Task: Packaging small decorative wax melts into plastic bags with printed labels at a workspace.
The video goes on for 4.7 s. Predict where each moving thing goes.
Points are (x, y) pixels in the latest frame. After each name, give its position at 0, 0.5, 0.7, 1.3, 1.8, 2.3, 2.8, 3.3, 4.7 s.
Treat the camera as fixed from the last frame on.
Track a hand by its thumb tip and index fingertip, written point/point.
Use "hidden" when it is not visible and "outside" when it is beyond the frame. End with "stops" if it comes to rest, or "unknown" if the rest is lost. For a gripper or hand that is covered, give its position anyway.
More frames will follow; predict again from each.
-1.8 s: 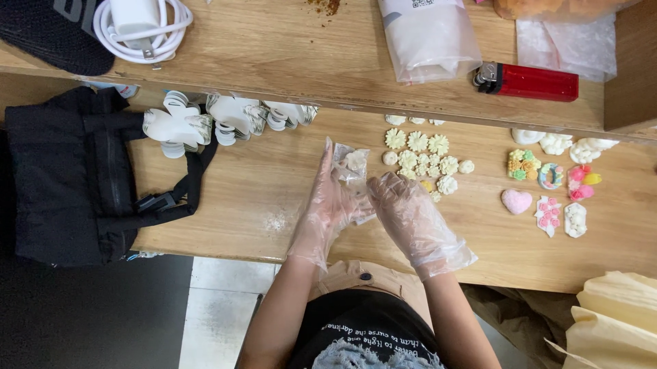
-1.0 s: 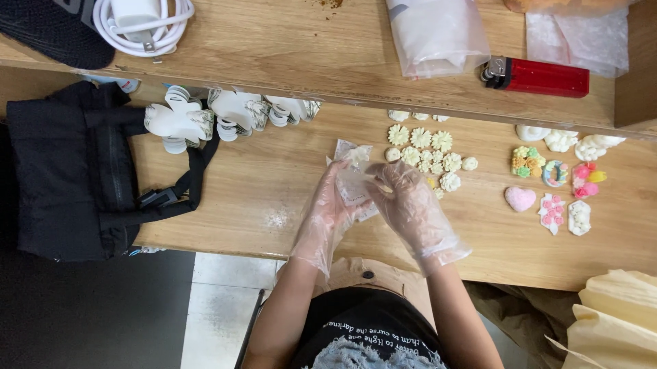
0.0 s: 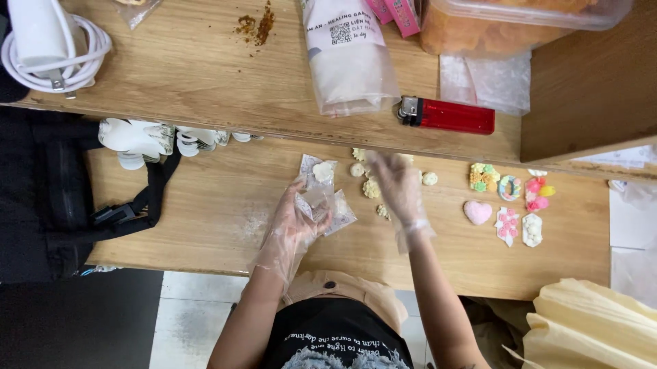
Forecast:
small clear bag with printed label: (313, 203) (300, 221) (303, 218) (293, 201) (279, 194) (249, 196) (254, 193) (275, 199) (303, 216)
white flower wax melt: hidden hidden hidden hidden (311, 234) (284, 212) (277, 206) (271, 201) hidden
left hand: (301, 181)/(313, 187) (287, 196)/(301, 204) (289, 195)/(301, 202) (271, 180)/(292, 181) (250, 178)/(259, 168) (217, 200)/(213, 161) (228, 197)/(220, 157) (250, 190)/(254, 155) (263, 191)/(306, 188)
right hand: (370, 163)/(369, 164) (412, 128)/(419, 121) (417, 127)/(425, 121) (413, 133)/(424, 125) (323, 230)/(314, 222) (304, 218)/(301, 211) (305, 218)/(298, 211) (293, 216)/(287, 203) (329, 230)/(328, 212)

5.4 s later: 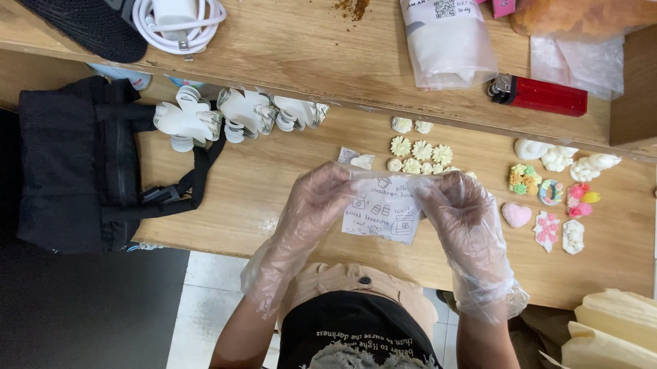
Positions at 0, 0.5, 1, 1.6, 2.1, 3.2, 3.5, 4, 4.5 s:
small clear bag with printed label: (382, 208) (376, 196) (374, 193) (376, 197) (374, 200) (378, 196) (372, 210) (368, 221) (362, 225)
left hand: (360, 189)/(360, 187) (361, 169)/(366, 172) (358, 168)/(362, 170) (360, 171)/(365, 172) (365, 172)/(372, 173) (366, 182)/(364, 169) (366, 190)/(370, 166) (355, 224)/(367, 200) (363, 220)/(365, 196)
right hand: (419, 193)/(420, 198) (419, 200)/(439, 186) (389, 229)/(387, 199) (398, 205)/(421, 196) (401, 202)/(409, 189) (405, 186)/(418, 180) (411, 198)/(427, 153) (417, 219)/(410, 214) (390, 229)/(392, 219)

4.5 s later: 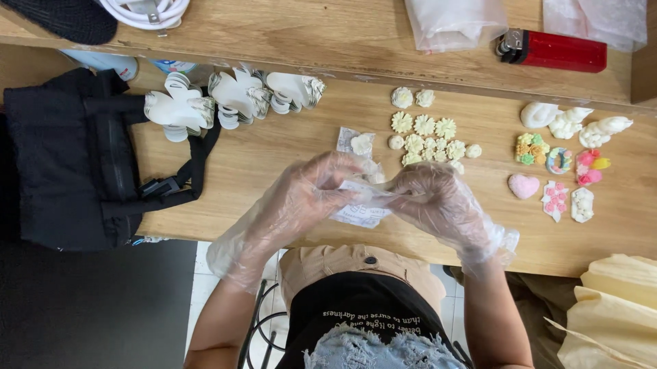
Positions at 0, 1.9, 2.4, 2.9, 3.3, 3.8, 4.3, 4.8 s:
small clear bag with printed label: (363, 203) hidden (377, 187) stops
small clear bag with printed label: hidden hidden hidden hidden hidden hidden (625, 247) (477, 273)
right hand: (388, 205)/(390, 195) (647, 225)/outside outside outside outside outside outside (523, 273)/(490, 232)

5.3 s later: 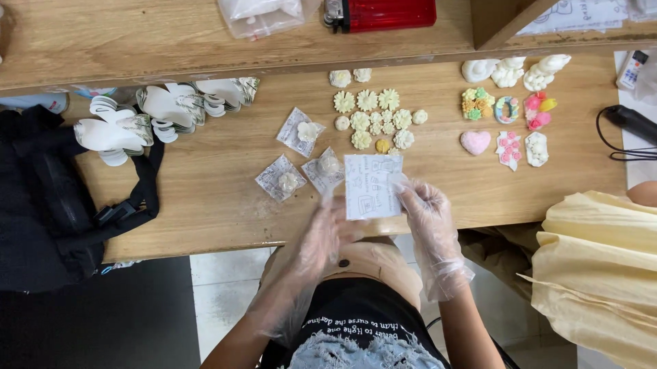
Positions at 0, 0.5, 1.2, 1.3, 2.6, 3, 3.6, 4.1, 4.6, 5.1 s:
small clear bag with printed label: (373, 186) (356, 186) (339, 193) (340, 194) (337, 184) (322, 182) (317, 181) (334, 165) (333, 158) (328, 149)
left hand: (330, 203)/(351, 199) (353, 188)/(350, 176) (339, 195)/(334, 184) (338, 194)/(335, 182) (330, 186)/(327, 175) (318, 180)/(315, 168) (312, 178)/(302, 168) (349, 192)/(329, 156) (338, 185)/(322, 153) (333, 171)/(311, 151)
right hand: (402, 190)/(401, 191) (386, 182)/(386, 164) (360, 187)/(360, 177) (364, 181)/(360, 172) (369, 176)/(362, 173) (351, 184)/(348, 180) (350, 177)/(354, 175) (352, 175)/(359, 176) (344, 182)/(345, 172) (337, 184)/(337, 172)

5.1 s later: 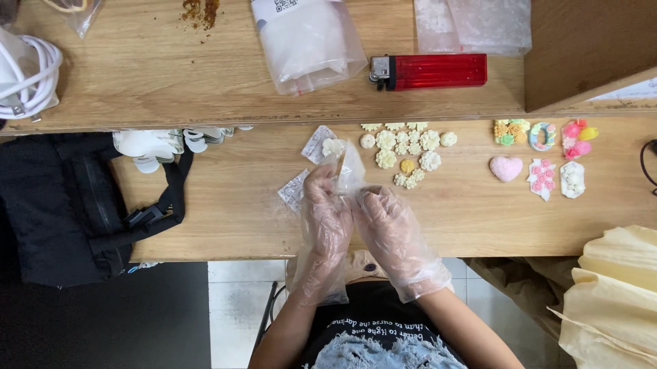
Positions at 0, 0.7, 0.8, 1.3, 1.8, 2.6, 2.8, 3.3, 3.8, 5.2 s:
small clear bag with printed label: (349, 172) (355, 182) (357, 183) (360, 184) (367, 189) (343, 183) (337, 185) (321, 167) (305, 166) (301, 183)
white flower wax melt: (430, 161) (430, 161) (430, 161) (430, 161) (430, 161) (432, 155) (430, 163) (441, 163) (336, 201) (288, 178)
left hand: (352, 192)/(330, 171) (343, 193)/(344, 146) (344, 197)/(343, 148) (364, 208)/(334, 162) (350, 167)/(361, 166) (316, 164)/(345, 164) (310, 166)/(342, 164) (290, 153)/(320, 144) (271, 163)/(274, 138) (266, 174)/(287, 140)
right hand: (357, 212)/(358, 201) (364, 195)/(375, 192) (370, 190)/(383, 189) (380, 187)/(381, 177) (378, 195)/(377, 188) (432, 155)/(452, 150) (426, 160)/(444, 161) (435, 164)/(449, 153) (361, 205)/(354, 200) (356, 212)/(357, 197)

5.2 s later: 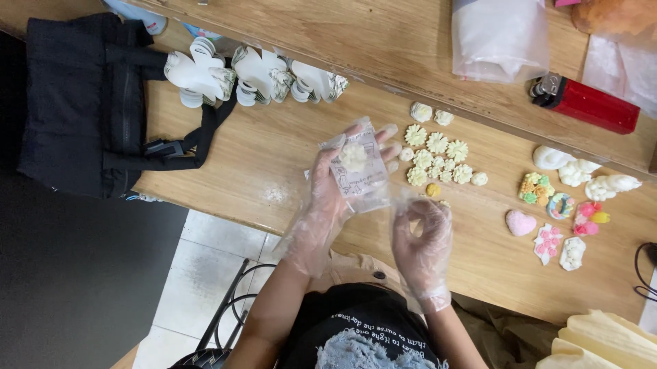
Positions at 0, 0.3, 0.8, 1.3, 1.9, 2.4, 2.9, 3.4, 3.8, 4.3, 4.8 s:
small clear bag with printed label: (358, 167) (362, 209) (392, 238) (386, 248) (381, 256) (381, 252) (383, 210) (395, 221) (413, 217) (411, 224) (296, 167)
white flower wax melt: (353, 157) (360, 198) hidden hidden hidden (378, 256) (388, 213) (402, 216) (417, 213) (415, 223) (299, 168)
left hand: (332, 147)/(359, 123) (350, 180)/(377, 174) (365, 216)/(384, 222) (376, 229)/(388, 212) (370, 234)/(372, 228) (375, 230)/(384, 216) (374, 201)/(374, 194) (391, 196)/(398, 197) (398, 203)/(404, 197) (411, 208)/(407, 199) (296, 145)/(295, 148)
right hand: (396, 212)/(407, 197) (401, 227)/(415, 189) (415, 249)/(414, 248) (413, 232)/(412, 224) (420, 243)/(417, 240) (401, 244)/(408, 247) (378, 240)/(379, 227) (417, 215)/(412, 223) (443, 210)/(435, 214) (440, 213)/(443, 222) (466, 226)/(467, 222)

